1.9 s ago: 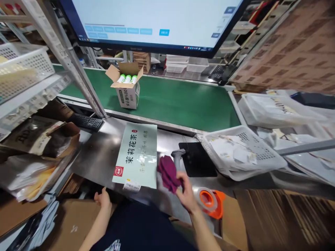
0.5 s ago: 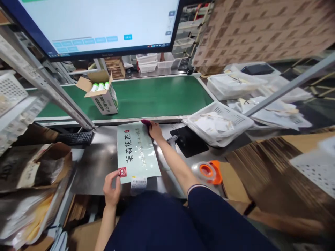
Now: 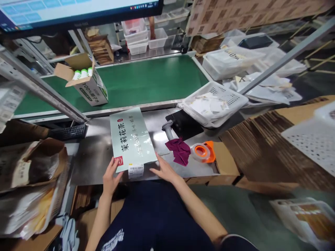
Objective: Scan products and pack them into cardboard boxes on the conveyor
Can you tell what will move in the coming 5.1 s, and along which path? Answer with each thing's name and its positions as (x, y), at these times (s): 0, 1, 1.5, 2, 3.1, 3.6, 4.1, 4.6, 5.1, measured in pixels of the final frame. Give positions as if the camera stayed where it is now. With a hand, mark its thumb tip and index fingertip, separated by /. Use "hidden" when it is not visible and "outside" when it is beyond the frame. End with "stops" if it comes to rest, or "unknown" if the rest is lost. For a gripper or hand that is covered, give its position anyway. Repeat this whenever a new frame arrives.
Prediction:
pale green jasmine tea carton: (132, 141) (130, 121) stops
gray barcode scanner: (168, 129) (168, 129) (168, 129) (168, 129) (172, 116) (173, 121) (168, 135) (173, 138) (173, 138)
white paper label: (136, 171) (133, 145) (128, 150) (157, 122) (151, 124) stops
small silver box cutter: (164, 153) (164, 153) (164, 153) (164, 153) (164, 153) (164, 153) (164, 153) (158, 150) (134, 144)
left hand: (122, 169)/(119, 159) (122, 142)/(118, 134) (115, 146)/(114, 135) (132, 133)/(139, 123) (124, 126)/(119, 122) (123, 127)/(122, 124) (123, 128)/(124, 127) (127, 140)/(126, 132) (115, 132)/(114, 132)
right hand: (152, 167)/(154, 150) (135, 145)/(136, 145) (125, 139)/(130, 143) (148, 116)/(151, 117) (167, 123)/(169, 119) (171, 129)/(169, 125) (168, 143)/(167, 134) (161, 152)/(159, 151) (132, 146)/(135, 149)

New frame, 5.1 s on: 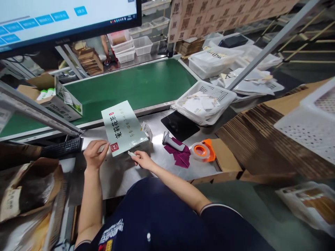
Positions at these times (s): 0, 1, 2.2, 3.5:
small silver box cutter: (131, 154) (135, 151) (117, 108) (131, 146)
left hand: (111, 145)/(109, 145) (123, 152)/(123, 154) (126, 149)/(121, 145) (126, 150)/(122, 146)
right hand: (130, 157)/(133, 159) (134, 152)/(137, 155) (117, 107)/(119, 109) (132, 148)/(134, 149)

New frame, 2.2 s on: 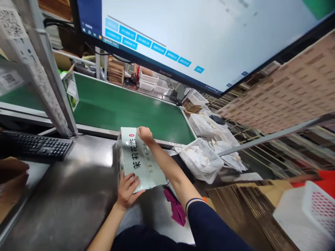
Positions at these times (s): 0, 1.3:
small silver box cutter: (139, 130) (149, 185)
right hand: (139, 130)/(139, 132) (153, 191)/(150, 190)

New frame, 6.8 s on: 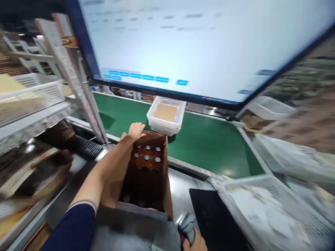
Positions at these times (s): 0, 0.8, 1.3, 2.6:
gray barcode scanner: hidden (196, 231) (194, 240) outside
bottle of amber tea: hidden (149, 162) (146, 167) (140, 186)
left hand: (146, 132)/(144, 129) (144, 169)/(145, 164) (140, 139)/(138, 138) (102, 160)/(112, 156)

